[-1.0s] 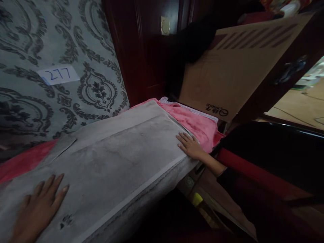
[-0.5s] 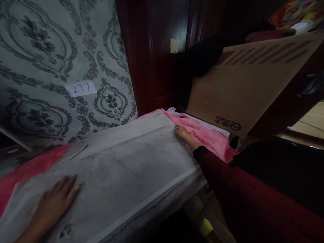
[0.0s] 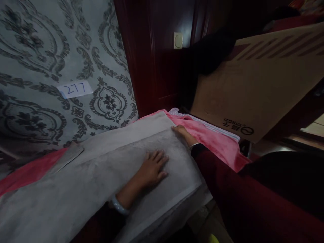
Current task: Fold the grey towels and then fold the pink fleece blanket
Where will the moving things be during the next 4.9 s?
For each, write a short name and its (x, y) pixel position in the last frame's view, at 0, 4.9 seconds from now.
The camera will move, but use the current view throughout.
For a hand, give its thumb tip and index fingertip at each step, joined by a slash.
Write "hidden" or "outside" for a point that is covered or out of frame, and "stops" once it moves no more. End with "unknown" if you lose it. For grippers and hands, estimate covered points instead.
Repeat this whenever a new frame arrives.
grey towel: (109, 186) (127, 203)
left hand: (166, 174)/(168, 159) outside
right hand: (172, 128)/(174, 130) (174, 187)/(167, 174)

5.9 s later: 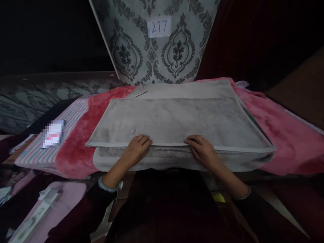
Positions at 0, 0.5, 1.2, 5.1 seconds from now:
grey towel: (175, 124) (172, 123) (164, 128) (191, 123)
left hand: (147, 144)/(152, 142) (156, 130)/(158, 130) (168, 115)/(167, 107) (177, 129)/(176, 126)
right hand: (190, 145)/(182, 141) (188, 128)/(184, 127) (199, 111)/(200, 104) unknown

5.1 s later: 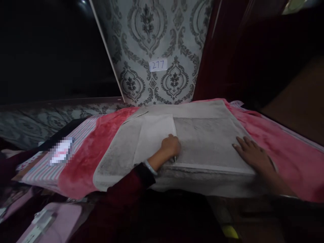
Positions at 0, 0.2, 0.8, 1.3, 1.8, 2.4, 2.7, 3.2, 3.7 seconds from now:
grey towel: (190, 142) (191, 141) (188, 142) (194, 144) (193, 143) (191, 145) (190, 147) (189, 150) (191, 150)
left hand: (176, 147)/(175, 144) (176, 148)/(175, 145) (171, 154)/(176, 151) (186, 161)/(191, 154) (188, 165)/(195, 159) (167, 144)/(166, 134) (160, 136)/(162, 130) (163, 125)/(160, 119) (164, 125)/(162, 119)

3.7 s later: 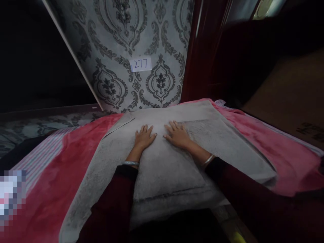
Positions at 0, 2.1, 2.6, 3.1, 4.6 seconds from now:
grey towel: (190, 161) (179, 149) (180, 143) (174, 151) (162, 158)
right hand: (164, 137)/(165, 127) (156, 186)/(152, 164) (165, 171)/(153, 149) (149, 187)/(147, 174) (168, 127)/(162, 116)

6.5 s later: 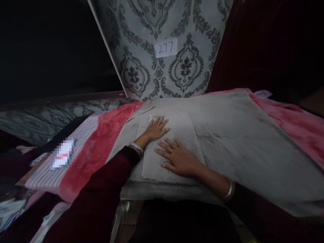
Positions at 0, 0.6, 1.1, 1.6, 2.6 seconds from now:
left hand: (168, 129)/(168, 120) (164, 121)/(162, 114) (167, 128)/(168, 117) (163, 129)/(165, 124) (163, 118)/(160, 114)
right hand: (161, 165)/(154, 151) (161, 170)/(152, 154) (150, 189)/(140, 168) (150, 203)/(141, 180) (193, 155)/(190, 142)

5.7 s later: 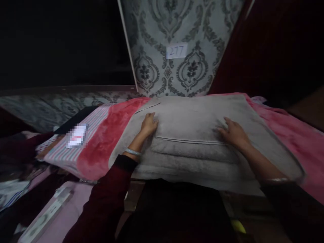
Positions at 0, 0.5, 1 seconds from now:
left hand: (158, 122)/(156, 113) (179, 130)/(176, 120) (178, 136)/(172, 125)
right hand: (215, 127)/(221, 118) (184, 128)/(185, 120) (186, 135)/(186, 126)

